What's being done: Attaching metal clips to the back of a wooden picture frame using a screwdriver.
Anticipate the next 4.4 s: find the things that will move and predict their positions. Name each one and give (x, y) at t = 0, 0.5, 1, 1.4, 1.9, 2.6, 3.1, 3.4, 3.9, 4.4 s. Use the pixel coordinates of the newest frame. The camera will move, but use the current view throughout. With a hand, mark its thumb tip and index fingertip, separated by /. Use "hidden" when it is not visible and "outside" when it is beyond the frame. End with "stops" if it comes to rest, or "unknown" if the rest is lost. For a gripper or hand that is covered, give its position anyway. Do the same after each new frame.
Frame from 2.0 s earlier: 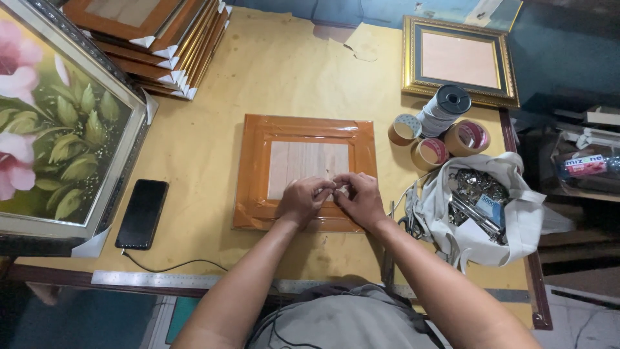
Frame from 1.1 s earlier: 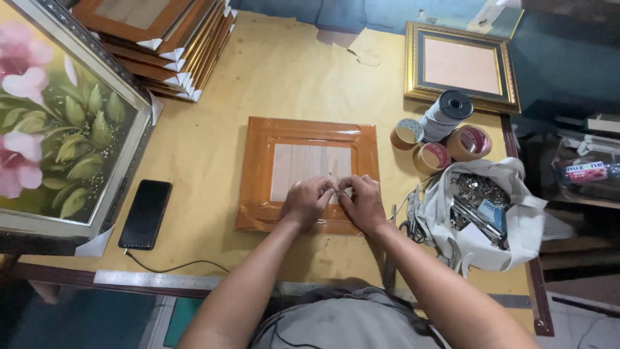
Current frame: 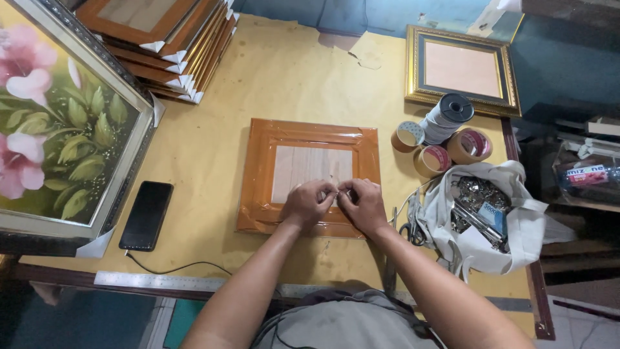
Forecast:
left hand: (333, 197)/(333, 195) (329, 194)/(330, 191) (326, 187)/(325, 182) (331, 193)/(330, 188) (332, 196)/(336, 190) (333, 196)/(335, 188) (330, 200)/(332, 189) (327, 190)/(331, 180) (325, 191)/(327, 187) (329, 193)/(332, 187)

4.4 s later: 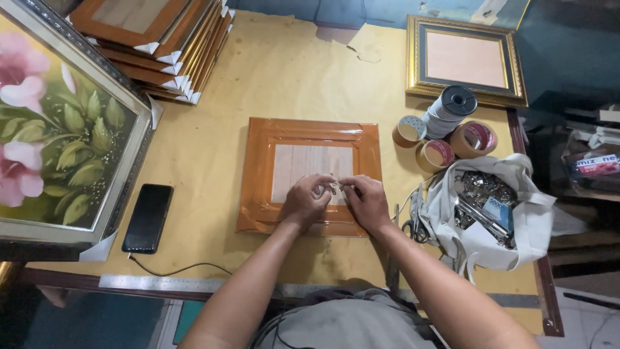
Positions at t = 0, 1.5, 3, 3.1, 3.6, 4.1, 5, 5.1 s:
left hand: (330, 192)/(332, 185) (333, 196)/(331, 191) (332, 195)/(330, 189) (333, 194)/(330, 190) (332, 194)/(328, 192) stops

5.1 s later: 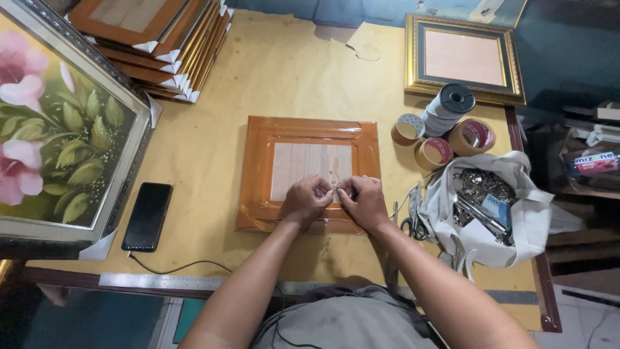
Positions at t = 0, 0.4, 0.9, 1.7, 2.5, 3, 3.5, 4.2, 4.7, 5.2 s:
small metal hanger clip: (334, 188) (336, 189) (334, 186) (335, 188) (337, 190) (334, 186) (321, 177) (326, 177) (344, 194) (344, 203)
left hand: (331, 196)/(327, 194) (334, 198)/(330, 191) (333, 191)/(332, 190) (334, 192)/(332, 190) (334, 198)/(332, 193) (329, 190)/(324, 192) (317, 183)/(315, 185) (320, 182)/(318, 184) (340, 193)/(337, 199) (337, 208)/(333, 211)
right hand: (339, 193)/(342, 191) (339, 193)/(341, 191) (338, 195)/(340, 188) (338, 194)/(342, 192) (340, 191)/(345, 193) (332, 200)/(341, 204) (343, 182)/(343, 178) (337, 185)/(348, 186) (356, 189)/(356, 195) (352, 200)/(354, 206)

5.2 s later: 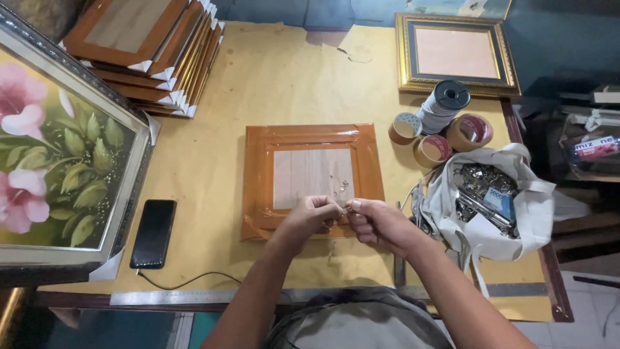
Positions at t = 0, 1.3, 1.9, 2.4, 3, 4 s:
small metal hanger clip: (346, 207) (346, 204) (322, 205) (323, 205) (323, 207) (342, 215)
left hand: (339, 213)/(336, 216) (337, 208)/(337, 210) (318, 211)/(315, 211) (317, 209)/(314, 211) (315, 212)/(316, 212) (334, 222)/(336, 224)
right hand: (353, 205)/(355, 210) (361, 196)/(353, 186) (335, 194)/(336, 194) (334, 202)/(342, 200) (332, 202)/(332, 215) (351, 215)/(347, 211)

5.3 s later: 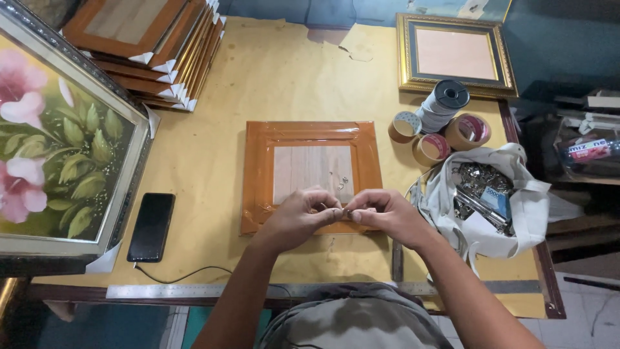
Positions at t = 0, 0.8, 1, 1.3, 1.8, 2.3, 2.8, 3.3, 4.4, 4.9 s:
small metal hanger clip: (346, 212) (352, 208) (353, 207) (354, 206) (354, 202) (356, 200) (359, 199) (364, 197) (324, 199) (321, 195)
left hand: (338, 216)/(340, 215) (353, 219)/(343, 209) (353, 218)/(344, 208) (355, 217)/(348, 206) (350, 206)/(350, 204) (344, 205)/(353, 201) (350, 205)/(358, 198) (364, 202)/(364, 195) (324, 200)/(324, 199) (318, 197)/(316, 194)
right hand: (355, 220)/(349, 213) (355, 213)/(358, 213) (354, 213)/(358, 212) (355, 212)/(359, 212) (356, 208)/(358, 206) (362, 203)/(360, 206) (361, 201)/(361, 205) (368, 200)/(367, 205) (496, 194)/(491, 188) (502, 182)/(489, 177)

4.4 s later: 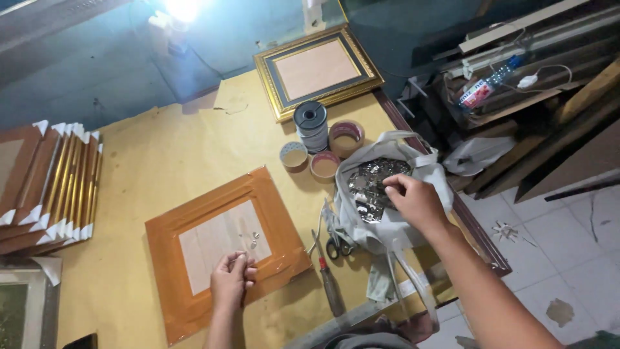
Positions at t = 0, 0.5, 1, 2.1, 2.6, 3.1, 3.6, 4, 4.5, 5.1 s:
small metal hanger clip: (243, 254) (244, 248) (241, 251) (240, 250) (241, 248) (239, 249) (240, 249) (240, 247) (248, 238) (263, 233)
left hand: (242, 256)/(243, 254) (239, 253)/(240, 248) (234, 255)/(236, 252) (233, 254)/(236, 252) (234, 252)/(236, 250) (232, 253)/(235, 251) (234, 253)/(236, 251) (233, 251)/(235, 248) (245, 242)/(242, 237) (261, 239)/(262, 232)
right hand: (391, 192)/(388, 186) (406, 171)/(394, 169) (407, 182)/(401, 178) (429, 178)/(415, 167) (420, 175)/(411, 173) (412, 171)/(407, 170) (408, 179)/(405, 178) (413, 166)/(418, 171) (310, 240)/(300, 228) (283, 252)/(286, 244)

